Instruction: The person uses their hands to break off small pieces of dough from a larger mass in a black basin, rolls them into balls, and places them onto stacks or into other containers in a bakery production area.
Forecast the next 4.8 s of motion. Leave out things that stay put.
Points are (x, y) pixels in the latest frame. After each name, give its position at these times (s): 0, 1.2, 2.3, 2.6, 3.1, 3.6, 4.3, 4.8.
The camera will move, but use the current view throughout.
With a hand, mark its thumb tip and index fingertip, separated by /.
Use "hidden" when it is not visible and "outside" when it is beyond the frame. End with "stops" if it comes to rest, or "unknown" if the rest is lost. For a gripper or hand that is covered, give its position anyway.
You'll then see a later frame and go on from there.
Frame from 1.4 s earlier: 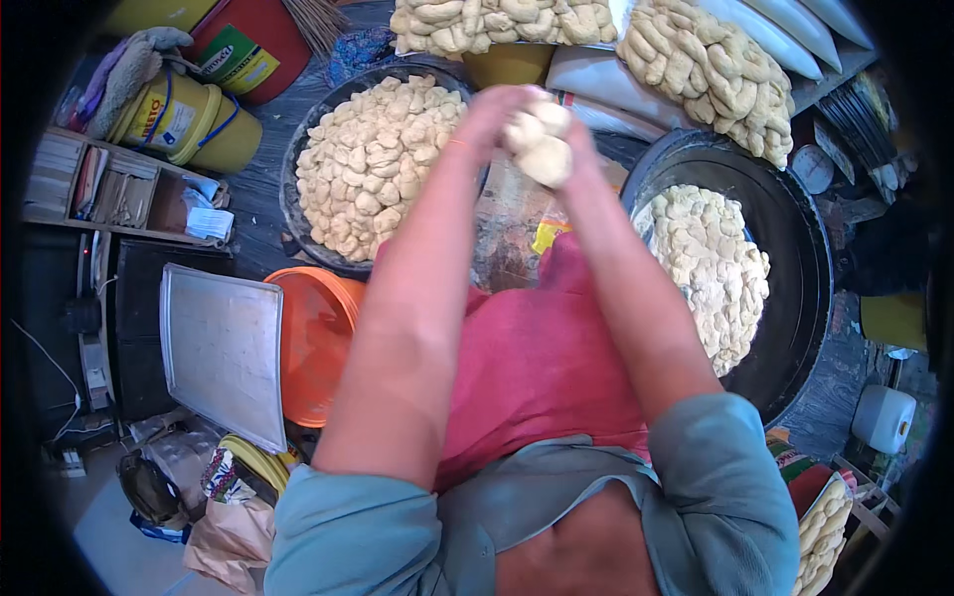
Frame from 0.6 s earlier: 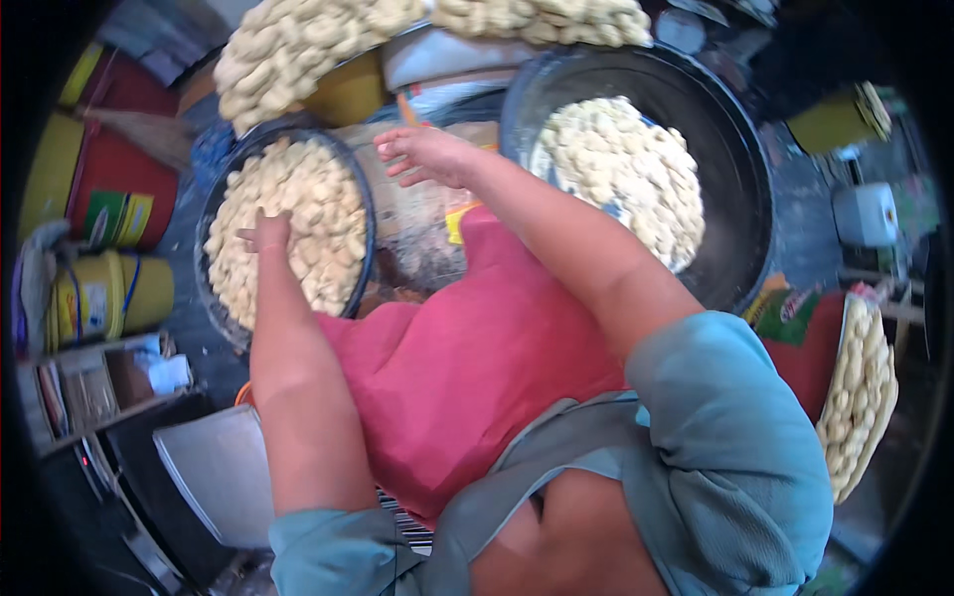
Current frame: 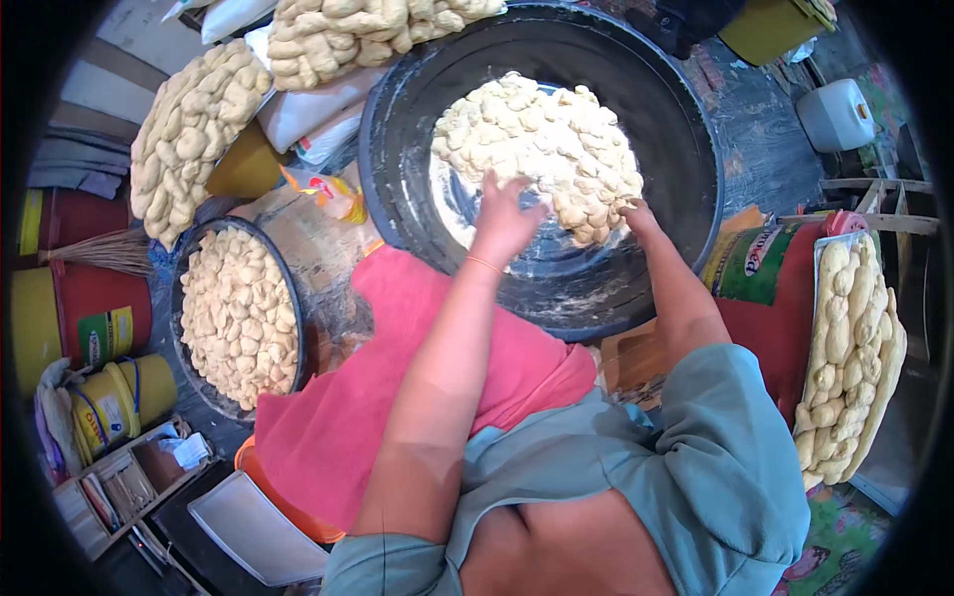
large clump of dough pieces: (590, 213) (590, 213) (573, 222) (519, 217) (518, 219) (488, 191) (507, 261) (499, 272)
left hand: (548, 208)/(523, 179) (510, 245)/(493, 233) (527, 236)/(511, 223) (519, 237)/(504, 226) (504, 216)/(487, 209) (434, 159)/(478, 147) (465, 224)/(488, 203) (466, 225)/(488, 201)
right hand: (618, 210)/(629, 201) (591, 186)/(611, 194) (614, 207)/(579, 208) (556, 185)/(535, 207) (539, 222)/(529, 216) (506, 214)/(489, 158) (509, 227)/(510, 196) (508, 227)/(496, 209)

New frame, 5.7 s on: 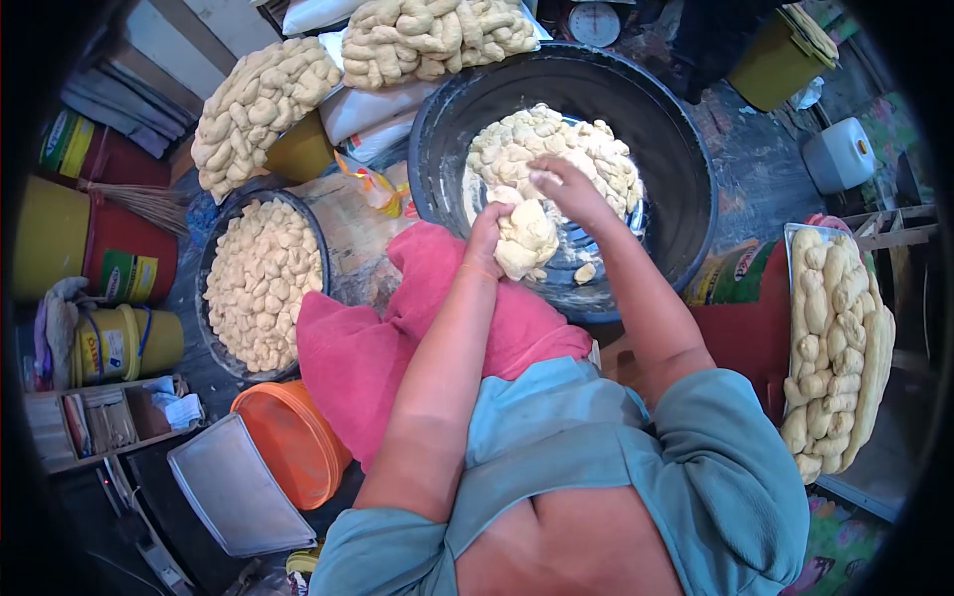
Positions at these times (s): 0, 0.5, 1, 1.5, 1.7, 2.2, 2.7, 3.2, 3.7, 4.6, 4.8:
large clump of dough pieces: (523, 237) (519, 236) (527, 203) (511, 200) (515, 204) (516, 209) (524, 211) hidden hidden hidden hidden
small cluster of dough pieces: hidden hidden hidden hidden hidden hidden hidden (566, 246) (535, 228) (519, 205) hidden
left hand: (506, 203)/(527, 196) (505, 208)/(501, 185) (501, 192)/(508, 177) (500, 191)/(503, 183) (503, 193)/(503, 184) (501, 188)/(516, 183) (504, 194)/(508, 183) (498, 177)/(516, 183) (517, 188)/(513, 200) (490, 177)/(491, 185) (500, 179)/(501, 184)
right hand: (546, 162)/(547, 155) (537, 188)/(565, 153) (545, 193)/(532, 182) (523, 224)/(527, 168) (526, 196)/(520, 174) (539, 186)/(538, 162) (535, 213)/(526, 191) (571, 254)/(587, 250) (546, 226)/(532, 215) (541, 173)/(540, 167) (543, 238)/(552, 215)

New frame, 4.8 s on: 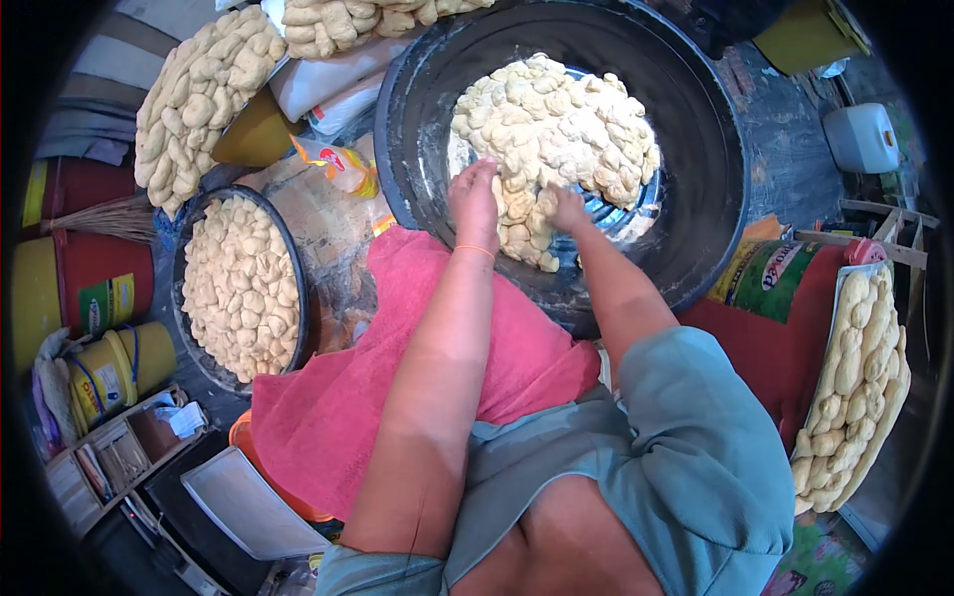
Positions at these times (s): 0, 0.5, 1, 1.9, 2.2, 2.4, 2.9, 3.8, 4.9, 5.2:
small dough lump: hidden hidden hidden (537, 196) (468, 174) (493, 169) (473, 168) hidden hidden hidden
bunch of loose dough pieces: hidden hidden hidden hidden hidden (534, 235) (525, 239) (515, 227) (515, 227) (497, 226)
left hand: (492, 160)/(493, 161) (535, 176)/(525, 181) (529, 180)/(523, 180) (529, 175)/(520, 176) (484, 177)/(461, 162) (503, 171)/(485, 160) (477, 168)/(466, 163) (483, 119)/(485, 116) (459, 126)/(462, 123) (464, 125)/(466, 122)
right hand: (543, 211)/(554, 182) (559, 187)/(543, 181) (574, 155)/(572, 147) (544, 198)/(530, 179) (538, 177)/(534, 181) (551, 178)/(558, 183) (548, 270)/(553, 265) (574, 179)/(592, 177) (523, 193)/(519, 179) (451, 189)/(453, 184)

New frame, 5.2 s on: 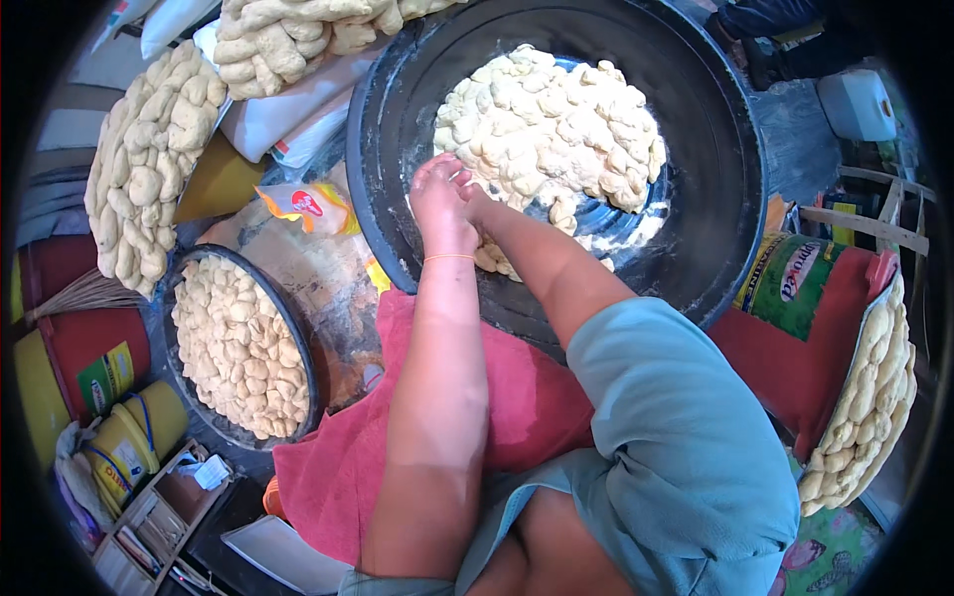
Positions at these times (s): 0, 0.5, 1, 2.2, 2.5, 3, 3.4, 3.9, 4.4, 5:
bunch of loose dough pieces: (496, 256) (559, 273) (515, 264) (548, 261) (495, 259) (508, 244) (508, 244) (508, 244) hidden hidden
small dough lump: hidden hidden hidden hidden hidden hidden hidden (602, 186) (584, 151) hidden
left hand: (447, 160)/(449, 155) (454, 159)/(457, 155) (459, 158)/(462, 153) (449, 161)/(452, 157) (463, 153)/(467, 147) (462, 154)/(465, 150) (455, 159)/(457, 154) (479, 156)/(482, 152) (546, 187)/(539, 186) (487, 165)/(491, 158)
right hand: (438, 217)/(439, 208) (571, 276)/(564, 271) (486, 214)/(477, 221) (584, 236)/(588, 251) (478, 220)/(468, 229) (563, 137)/(569, 116) (566, 170)/(566, 146) (601, 197)/(600, 175) (592, 131)/(587, 131) (544, 172)/(541, 147)

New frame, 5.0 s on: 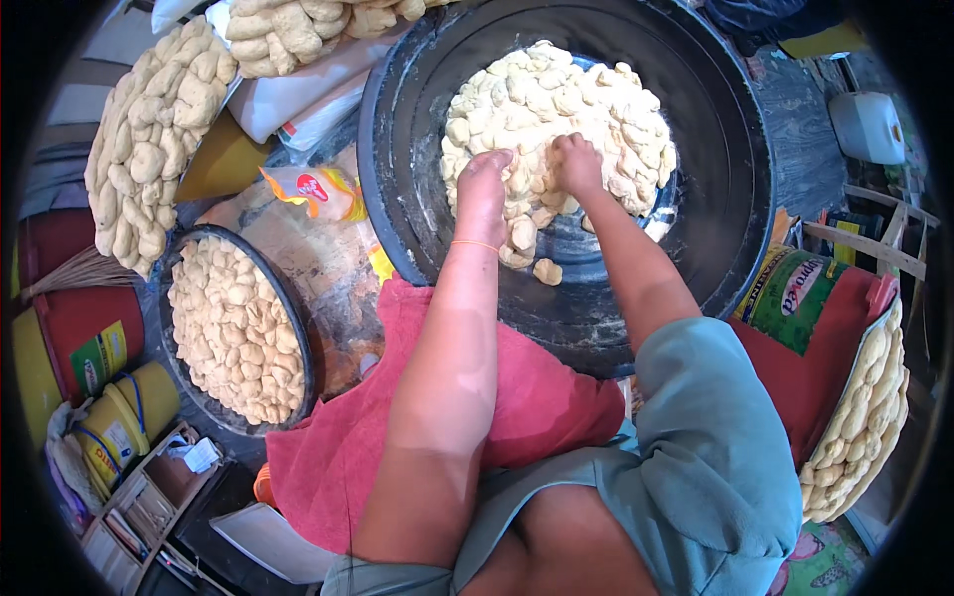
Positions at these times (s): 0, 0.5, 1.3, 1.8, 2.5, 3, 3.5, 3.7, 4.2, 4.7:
pale dough lump: hidden hidden (642, 134) (527, 183) (556, 169) (547, 173) (552, 179) (546, 175) (548, 179) hidden
left hand: (507, 157)/(511, 151) (507, 155)/(506, 153) (513, 156)/(512, 153) (508, 141)/(528, 153) (543, 155)/(541, 152) (539, 173)/(538, 146) (549, 171)/(540, 155) (547, 169)/(542, 152) (543, 156)/(534, 165) (561, 182)/(536, 173)
right hand: (559, 168)/(558, 144) (582, 161)/(578, 143) (626, 137)/(636, 123) (528, 204)/(527, 171) (568, 163)/(568, 152) (539, 189)/(550, 164) (548, 184)/(550, 161) (553, 174)/(554, 163) (551, 179)/(547, 159) (618, 113)/(646, 102)

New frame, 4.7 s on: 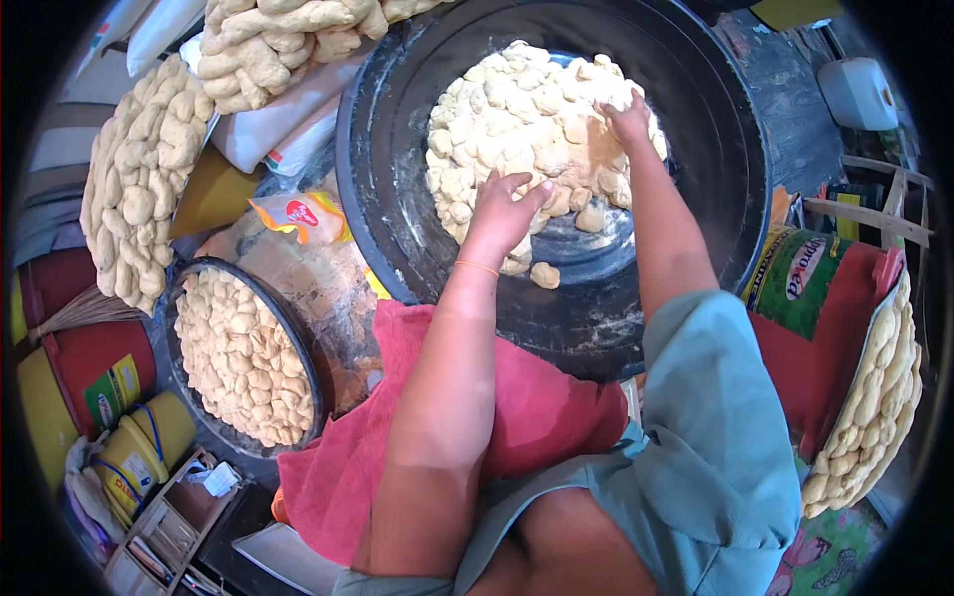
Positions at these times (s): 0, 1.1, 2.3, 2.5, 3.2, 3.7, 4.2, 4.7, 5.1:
pale dough lump: (617, 107) (547, 204) hidden hidden hidden hidden hidden hidden hidden
small cluster of dough pieces: hidden hidden hidden hidden hidden (592, 218) (534, 236) (557, 199) hidden
left hand: (543, 187)/(518, 179) (556, 190)/(539, 185) (533, 181)/(531, 195) (536, 180)/(534, 193) (536, 171)/(532, 183) (546, 169)/(541, 179) (547, 174)/(535, 173) (525, 159)/(524, 162) (569, 235)/(538, 222)
right hand: (599, 107)/(626, 93) (576, 188)/(554, 176) (585, 171)/(604, 159) (602, 177)/(637, 156) (580, 187)/(600, 165) (594, 221)/(602, 196) (534, 190)/(527, 176) (552, 186)/(553, 183) (530, 172)/(556, 144)

